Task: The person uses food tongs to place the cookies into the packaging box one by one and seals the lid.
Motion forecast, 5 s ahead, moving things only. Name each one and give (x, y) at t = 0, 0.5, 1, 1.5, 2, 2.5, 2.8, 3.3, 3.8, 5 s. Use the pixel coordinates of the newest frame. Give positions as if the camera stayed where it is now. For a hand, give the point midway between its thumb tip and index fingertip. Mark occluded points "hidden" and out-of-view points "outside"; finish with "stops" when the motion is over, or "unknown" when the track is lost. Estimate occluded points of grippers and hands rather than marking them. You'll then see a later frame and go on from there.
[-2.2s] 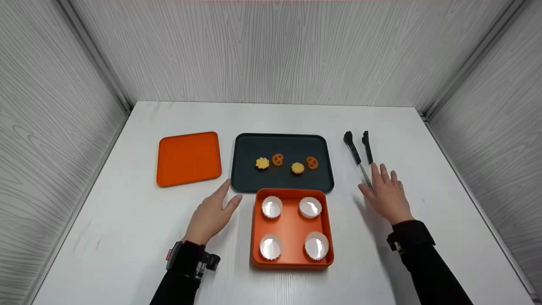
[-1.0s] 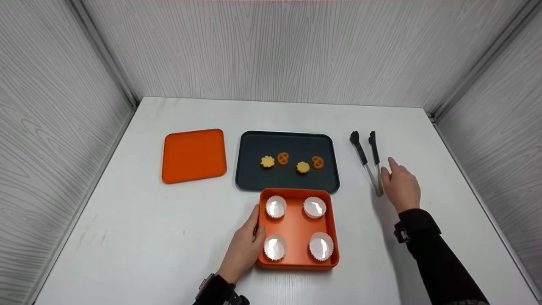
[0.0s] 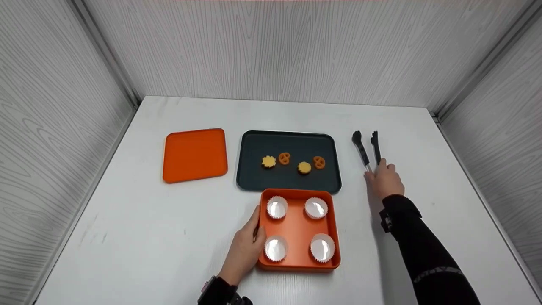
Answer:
black-tipped metal food tongs: (372, 161) (371, 160) (374, 156) (364, 159) (350, 176) (349, 180) (348, 177) (344, 166) (344, 165) (353, 175)
right hand: (371, 162) (370, 163) (376, 163) (365, 163) (352, 180) (351, 183) (350, 182) (351, 172) (351, 167) (361, 183)

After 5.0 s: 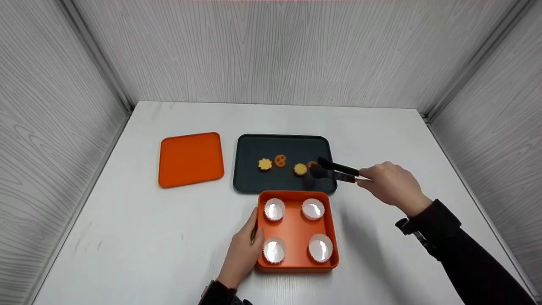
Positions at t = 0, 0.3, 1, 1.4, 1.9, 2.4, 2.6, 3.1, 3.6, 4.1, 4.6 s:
black-tipped metal food tongs: (349, 175) (350, 190) (348, 207) (346, 206) (345, 207) (345, 207) (345, 204) (346, 192) (346, 184) (340, 180) (334, 179)
brown pretzel-shaped cookie: (313, 166) (309, 182) (312, 205) stops
right hand: (357, 183) (362, 198) (362, 212) (358, 210) (358, 211) (358, 211) (359, 209) (359, 198) (357, 192) (346, 187) (338, 183)

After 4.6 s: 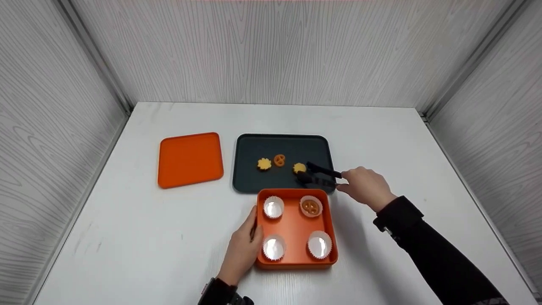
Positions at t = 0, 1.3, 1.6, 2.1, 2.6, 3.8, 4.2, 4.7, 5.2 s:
black-tipped metal food tongs: (333, 178) (326, 175) (326, 175) (330, 173) (326, 178) (306, 204) stops
round yellow cookie: (299, 168) (300, 167) (300, 167) (301, 162) (293, 166) (273, 200) stops
right hand: (337, 181) (329, 176) (329, 177) (336, 179) (334, 184) (314, 205) (313, 205) stops

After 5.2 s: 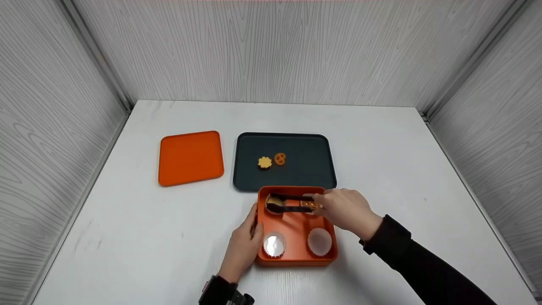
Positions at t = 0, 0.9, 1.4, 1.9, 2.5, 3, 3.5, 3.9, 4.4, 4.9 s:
black-tipped metal food tongs: (305, 203) (304, 203) (308, 198) (317, 185) (319, 177) (313, 174) (307, 170) (303, 167) (303, 165) (311, 166)
right hand: (311, 206) (314, 208) (317, 199) (325, 187) (325, 182) (318, 180) (311, 176) (306, 174) (308, 170) (316, 172)

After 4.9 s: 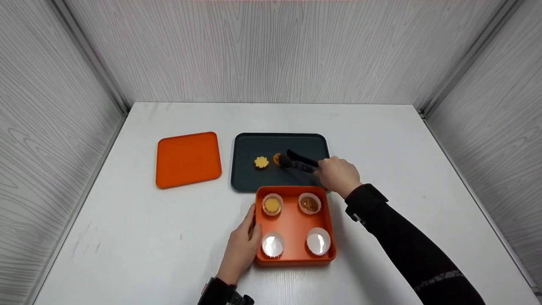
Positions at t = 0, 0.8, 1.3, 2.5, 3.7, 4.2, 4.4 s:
black-tipped metal food tongs: (309, 165) (302, 163) (308, 165) (309, 165) (340, 197) (353, 223) (355, 229)
brown pretzel-shaped cookie: (278, 158) (280, 157) hidden hidden (298, 191) (312, 222) (315, 229)
right hand: (314, 171) (305, 168) (314, 170) (316, 169) (354, 203) (373, 226) (373, 230)

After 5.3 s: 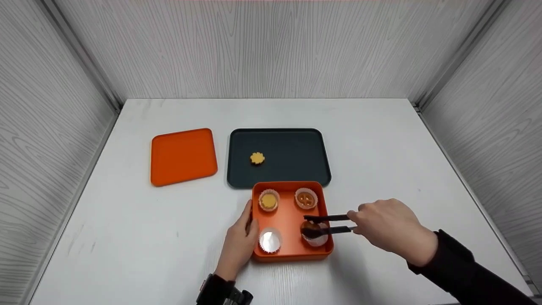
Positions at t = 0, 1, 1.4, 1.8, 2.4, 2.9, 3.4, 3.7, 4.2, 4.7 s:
black-tipped metal food tongs: (340, 224) (343, 226) (343, 223) (344, 209) (333, 176) (315, 168) (309, 167) (303, 167) (293, 164) (282, 161)
right hand: (355, 224) (359, 226) (359, 224) (362, 213) (345, 183) (323, 172) (315, 173) (308, 170) (298, 166) (286, 164)

